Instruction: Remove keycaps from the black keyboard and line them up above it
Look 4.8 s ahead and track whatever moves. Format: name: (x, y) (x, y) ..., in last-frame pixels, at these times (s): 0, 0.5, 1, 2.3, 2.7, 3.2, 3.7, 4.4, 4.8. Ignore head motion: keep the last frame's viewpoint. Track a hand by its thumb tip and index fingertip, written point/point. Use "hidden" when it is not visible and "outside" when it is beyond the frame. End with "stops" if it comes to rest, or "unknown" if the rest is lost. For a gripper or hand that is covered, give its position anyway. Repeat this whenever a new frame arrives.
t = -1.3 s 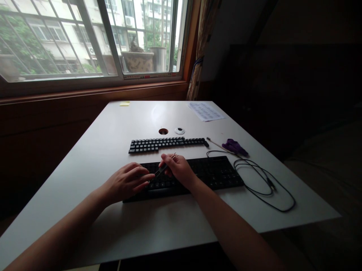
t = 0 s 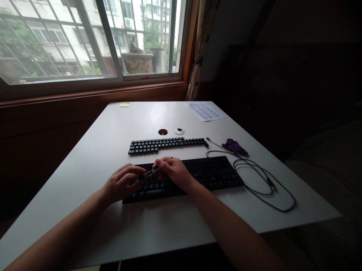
wire keycap puller: (156, 169) (159, 166) (159, 165) hidden hidden (170, 153) (168, 155) stops
black keycap: (142, 178) (146, 174) (143, 171) (145, 171) (146, 173) (164, 153) (163, 154) (163, 154) (161, 151)
left hand: (141, 180)/(140, 180) (142, 180)/(146, 176) (141, 176)/(146, 171) (141, 174)/(144, 170) (143, 177)/(145, 170) (132, 166)/(136, 161) (128, 164)/(132, 161) (128, 164)/(132, 162) (130, 166)/(134, 164)
right hand: (158, 160)/(154, 168) (160, 158)/(157, 164) (163, 155)/(160, 162) (150, 176)/(147, 170) (150, 177)/(147, 170) (165, 155)/(165, 153) (165, 155)/(164, 154) (169, 158)/(162, 153) (168, 157)/(161, 150)

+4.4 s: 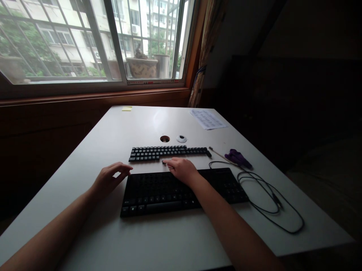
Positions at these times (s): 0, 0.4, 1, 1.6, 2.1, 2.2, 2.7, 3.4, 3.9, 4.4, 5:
wire keycap puller: (170, 166) (169, 166) (168, 165) (168, 165) (167, 165) (167, 165) (167, 167) (166, 167) (168, 165) (167, 165) (168, 157)
left hand: (128, 173)/(132, 170) (130, 175)/(134, 173) (131, 176)/(135, 176) stops
right hand: (170, 167)/(163, 162) (169, 166)/(162, 158) (168, 166)/(162, 157) (168, 166)/(162, 157) (168, 166)/(162, 157) (167, 166)/(162, 157) (167, 168)/(159, 161) (167, 168)/(159, 161) (168, 165)/(162, 156) (167, 166)/(160, 156) (165, 156)/(162, 155)

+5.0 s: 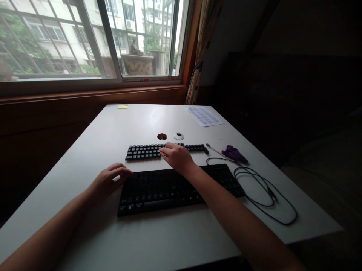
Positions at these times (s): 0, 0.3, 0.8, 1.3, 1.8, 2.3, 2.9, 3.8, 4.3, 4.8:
wire keycap puller: (165, 155) (159, 156) (159, 157) (158, 158) (158, 158) (158, 158) (158, 158) (163, 156) stops

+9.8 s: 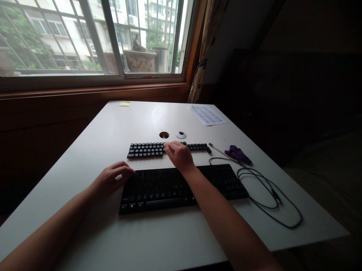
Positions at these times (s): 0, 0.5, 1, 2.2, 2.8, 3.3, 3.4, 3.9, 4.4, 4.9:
wire keycap puller: (171, 149) (185, 141) (191, 171) (190, 175) (190, 174) (188, 176) (188, 176) (189, 175) (192, 174) (191, 173)
black keycap: hidden hidden hidden (181, 191) (181, 189) (176, 186) (176, 185) (176, 182) (175, 182) (165, 170)
left hand: (130, 175)/(134, 174) (130, 175)/(134, 173) (129, 173)/(133, 171) (131, 175)/(134, 172) (130, 175)/(135, 172) (130, 174)/(136, 171) (131, 174)/(137, 170) (164, 187)/(165, 181) (173, 189)/(173, 183) (166, 174)/(165, 171)
right hand: (166, 146)/(165, 146) (185, 134)/(180, 145) (181, 168)/(183, 178) (181, 169)/(183, 181) (182, 167)/(182, 179) (186, 165)/(184, 177) (186, 165)/(185, 176) (190, 162)/(186, 173) (195, 160)/(190, 172) (194, 161)/(189, 172)

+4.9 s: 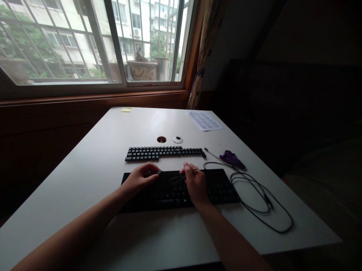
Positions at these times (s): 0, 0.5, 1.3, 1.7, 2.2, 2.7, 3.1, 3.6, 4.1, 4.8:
wire keycap puller: (184, 175) (182, 172) (182, 188) (185, 183) (170, 163) (168, 162) (169, 165) stops
black keycap: (159, 172) (161, 173) (163, 179) (167, 174) (165, 163) (163, 162) (163, 162) (162, 159) stops
left hand: (160, 176)/(159, 173) (159, 176)/(159, 174) (161, 184)/(161, 178) (159, 172)/(162, 170) (99, 146)/(101, 144) (107, 149)/(109, 148) (108, 149)/(110, 149) (111, 150)/(112, 149) stops
right hand: (186, 164)/(182, 175) (188, 166)/(181, 171) (169, 183)/(165, 176) (172, 178)/(169, 173) (168, 164)/(167, 162) (165, 163)/(164, 160) (167, 165)/(164, 163) (168, 165)/(162, 158) stops

